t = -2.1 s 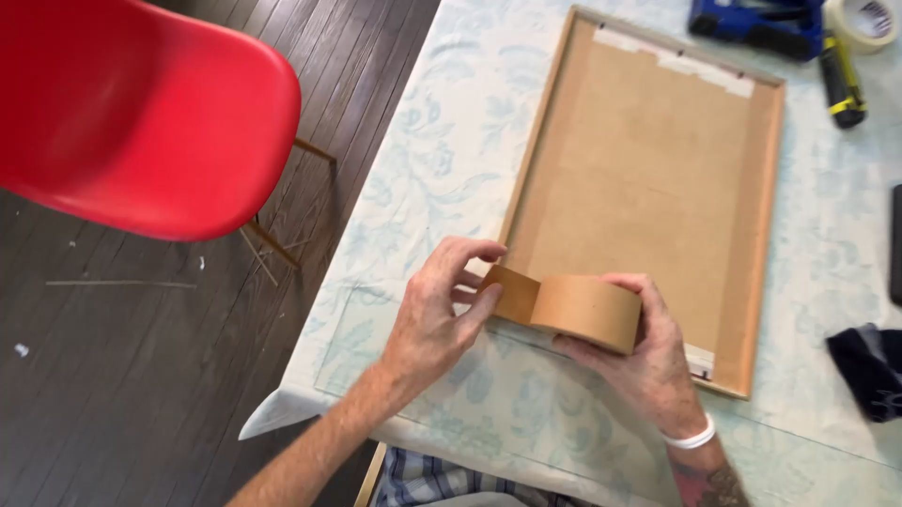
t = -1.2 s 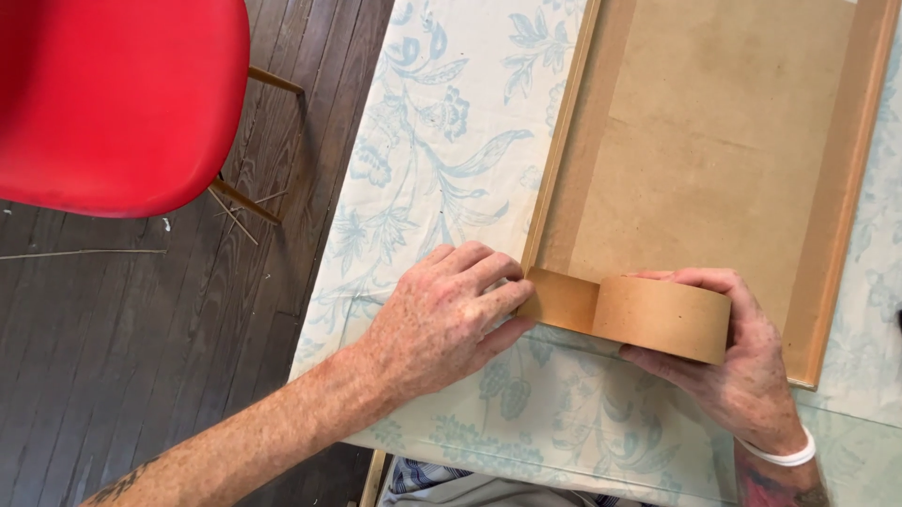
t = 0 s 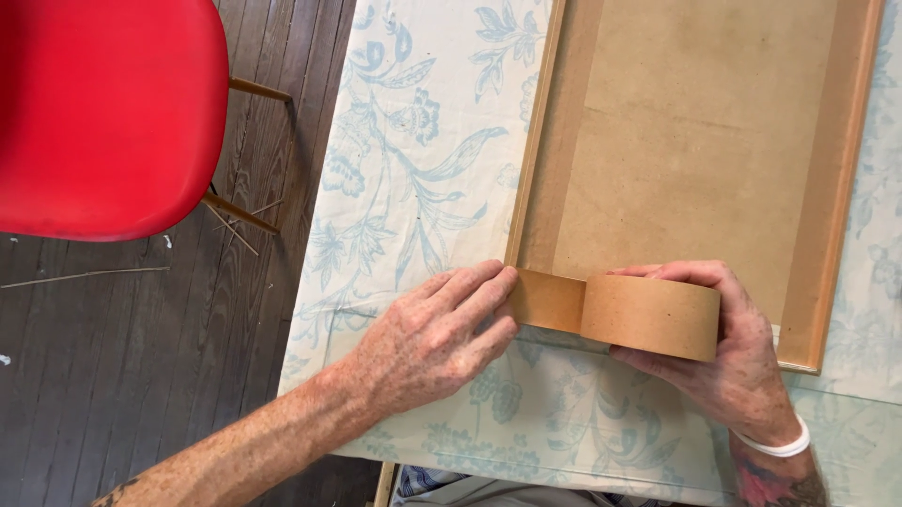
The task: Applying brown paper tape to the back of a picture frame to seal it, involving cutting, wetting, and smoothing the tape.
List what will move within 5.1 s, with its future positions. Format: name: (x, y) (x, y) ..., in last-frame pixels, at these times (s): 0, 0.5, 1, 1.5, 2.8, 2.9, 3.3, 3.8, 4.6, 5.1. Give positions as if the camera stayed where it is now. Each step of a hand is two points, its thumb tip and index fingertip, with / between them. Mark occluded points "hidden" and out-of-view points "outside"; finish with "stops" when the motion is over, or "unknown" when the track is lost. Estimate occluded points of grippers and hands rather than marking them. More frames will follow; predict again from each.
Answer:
roll of brown paper tape: (651, 317) (650, 315) (648, 316) (646, 318) (653, 323) (651, 322) (642, 310) (629, 290) (628, 290) (646, 314)
left hand: (509, 319)/(493, 323) (506, 319)/(498, 318) (513, 322)/(510, 303) (510, 319)/(508, 299) (503, 315)/(506, 306) (504, 316)/(506, 311) (517, 326)/(515, 311) (496, 319)/(488, 312) (493, 310)/(480, 309) (494, 314)/(488, 306)
right hand: (613, 353)/(655, 282) (613, 354)/(652, 282) (611, 359)/(650, 281) (616, 362)/(654, 288) (623, 372)/(658, 292) (620, 370)/(656, 291) (607, 354)/(653, 281) (591, 345)/(640, 260) (593, 342)/(642, 258) (612, 366)/(643, 278)

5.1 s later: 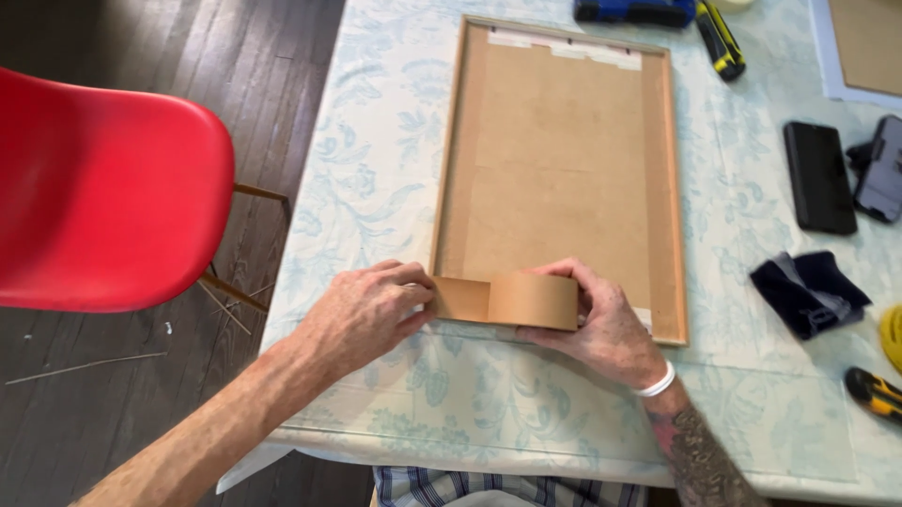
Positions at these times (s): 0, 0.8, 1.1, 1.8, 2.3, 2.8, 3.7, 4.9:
roll of brown paper tape: (534, 300) (777, 333) (772, 333) (755, 332) (735, 335) (772, 332) (799, 332) (892, 321)
strip of brown paper tape: hidden (576, 313) (575, 315) (565, 313) (562, 317) (587, 315) (650, 371) (794, 443)
left hand: (428, 317)/(424, 311) (424, 313)/(424, 301) (422, 313)/(423, 302) (429, 318)/(424, 311) (433, 313)/(434, 300) (436, 317)/(436, 292) (735, 370)/(710, 351) (897, 367)/(891, 335)
right hand: (516, 344)/(528, 274) (762, 368)/(759, 313) (757, 369)/(755, 316) (749, 365)/(741, 316) (739, 367)/(742, 320) (757, 366)/(769, 305) (798, 346)/(843, 301) outside/(897, 335)

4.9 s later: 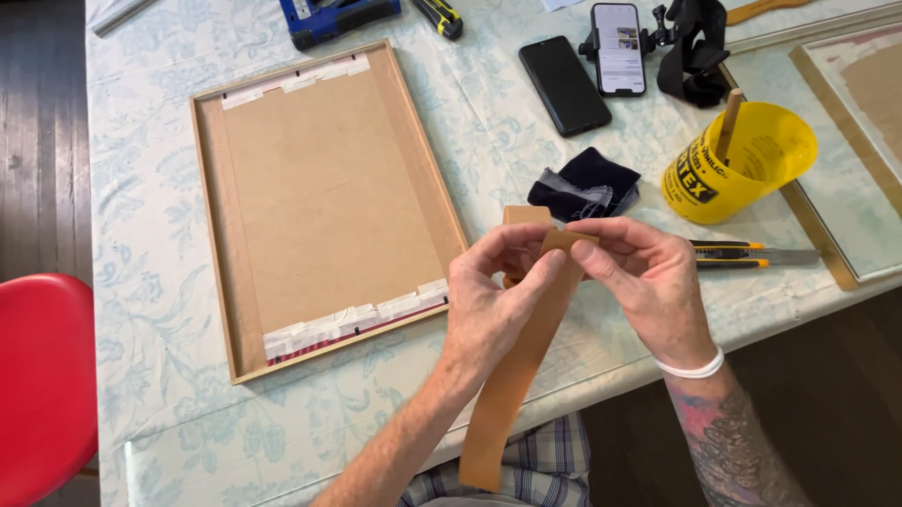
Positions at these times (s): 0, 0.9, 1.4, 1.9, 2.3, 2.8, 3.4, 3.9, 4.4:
strip of brown paper tape: (519, 363) (539, 351) (556, 361) (540, 365) (535, 386) (525, 380) (519, 391) (529, 392) (551, 384)
orange and black utility knife: (730, 255) (730, 255) (730, 255) (730, 255) (730, 255) (730, 255) (730, 255) (698, 254) (876, 292)
left hand: (564, 258)/(552, 232) (543, 228)/(536, 223) (571, 259)/(564, 249) (564, 263)/(561, 254) (565, 278)/(566, 269) (540, 284)/(544, 282) (555, 293)/(561, 298) (547, 305)/(552, 295) (546, 277)/(550, 283)
right hand: (577, 248)/(571, 226) (572, 245)/(571, 232) (564, 252)/(574, 247) (588, 263)/(593, 250) (570, 276)/(578, 270) (565, 281)/(568, 277) (576, 284)/(572, 291) (714, 278)/(689, 231) outside/(901, 236)

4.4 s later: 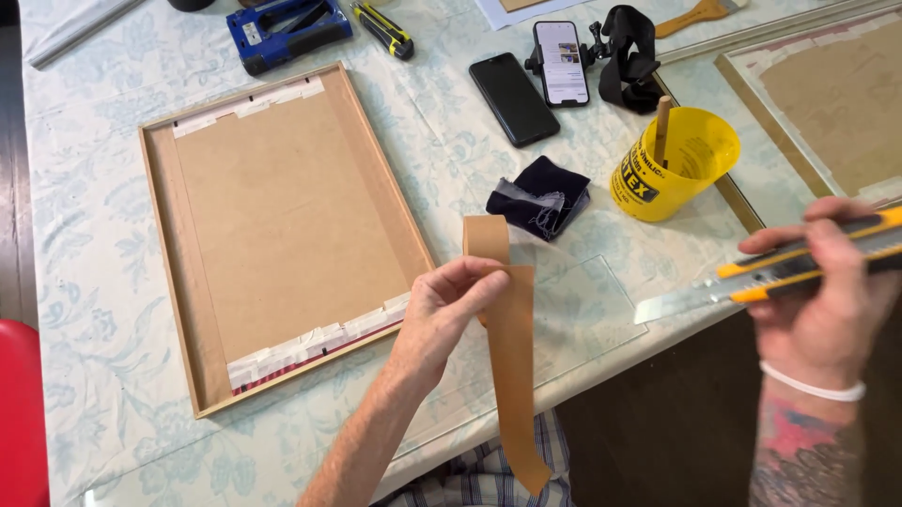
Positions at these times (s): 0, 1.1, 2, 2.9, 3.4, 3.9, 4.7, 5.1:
roll of brown paper tape: (486, 238) (486, 238) (486, 238) (486, 238) (486, 238) (486, 238) (445, 200) (434, 192)
strip of brown paper tape: (514, 380) (496, 376) (508, 381) (479, 389) (460, 321) (459, 306) (375, 427) (369, 432)
orange and black utility knife: (796, 268) (681, 263) (637, 257) (671, 248) (699, 229) (660, 261) stops
left hand: (502, 276)/(507, 283) (497, 259)/(502, 259) (533, 290)/(520, 270) (542, 304)/(531, 283) (487, 219)/(495, 192) (481, 194)/(469, 167) (369, 327)/(376, 317) (352, 339)/(367, 322)
right hand: (813, 222)/(811, 215) (658, 257)/(655, 251) (603, 255)/(606, 244) (644, 245)/(641, 242) (689, 248)/(689, 204) (592, 246)/(587, 208) (462, 189)/(448, 164) (427, 169)/(420, 132)

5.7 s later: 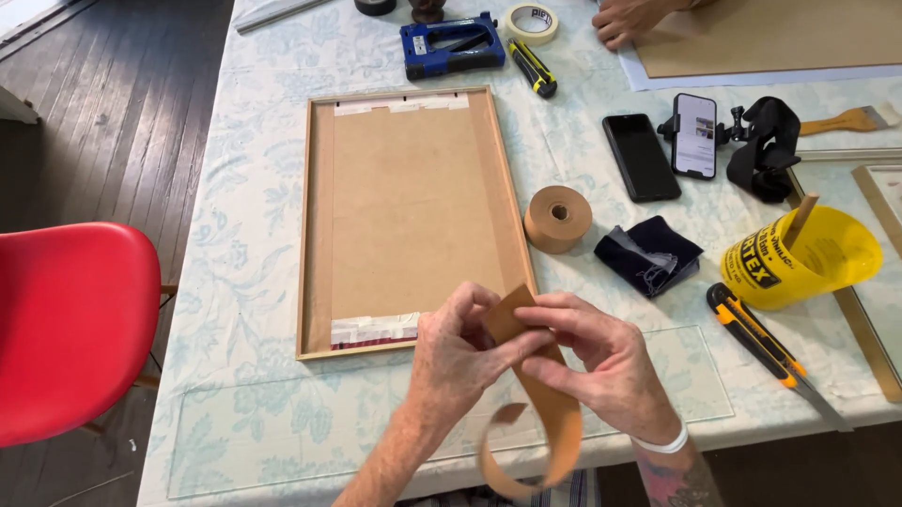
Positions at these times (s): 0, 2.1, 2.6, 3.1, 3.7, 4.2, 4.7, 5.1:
strip of brown paper tape: (558, 415) (570, 431) (593, 383) (508, 350) (528, 373) (542, 389) (496, 369) hidden
foam brush with wooden handle: (796, 225) (796, 225) (796, 225) (796, 225) (796, 225) (796, 225) (813, 227) (862, 224)
left hand: (548, 337)/(497, 330) (511, 473)/(552, 428) (546, 345)/(557, 323) (333, 293)/(347, 287) (538, 353)/(559, 341) (541, 405)/(554, 377) (615, 396)/(609, 362) (821, 291)/(787, 177)
right hand: (525, 367)/(519, 316) (551, 365)/(557, 332) (594, 435)/(611, 414) (661, 420)/(662, 380) (575, 390)/(565, 348) (799, 303)/(803, 285) (800, 225)/(813, 221) (883, 211)/(885, 206)

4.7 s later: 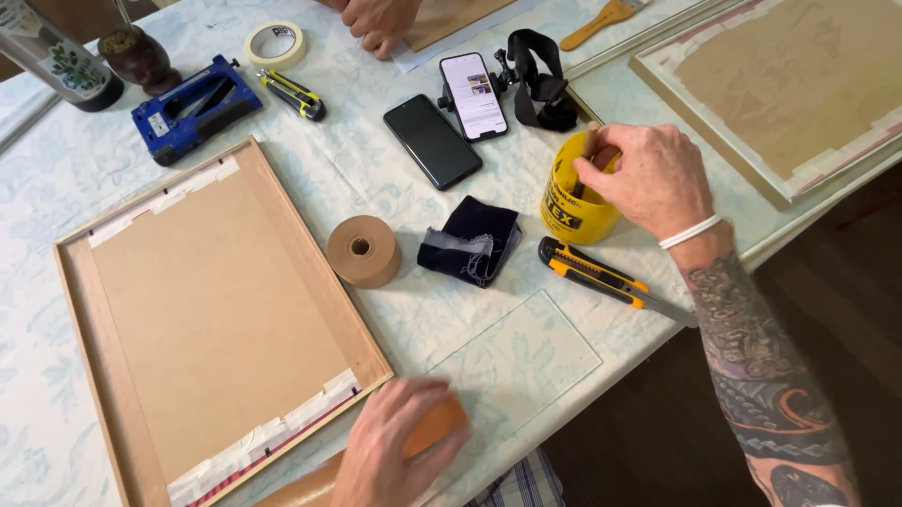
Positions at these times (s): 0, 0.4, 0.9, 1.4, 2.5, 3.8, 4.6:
strip of brown paper tape: (324, 479) hidden hidden hidden outside outside outside
foam brush with wooden handle: (586, 158) (617, 142) (613, 150) (616, 159) (526, 441) (339, 503) outside
yellow plastic tub: (579, 194) (592, 179) (593, 182) (593, 180) (499, 251) (410, 344) (410, 344)
left hand: (469, 428)/(451, 395) (612, 224)/(534, 126) (599, 222)/(579, 136) (604, 221)/(573, 138) (391, 227)/(378, 224) outside outside
right hand: (573, 163)/(584, 152) (623, 126)/(629, 115) (605, 148)/(627, 141) (605, 159)/(628, 155) (481, 488)/(513, 485) outside outside

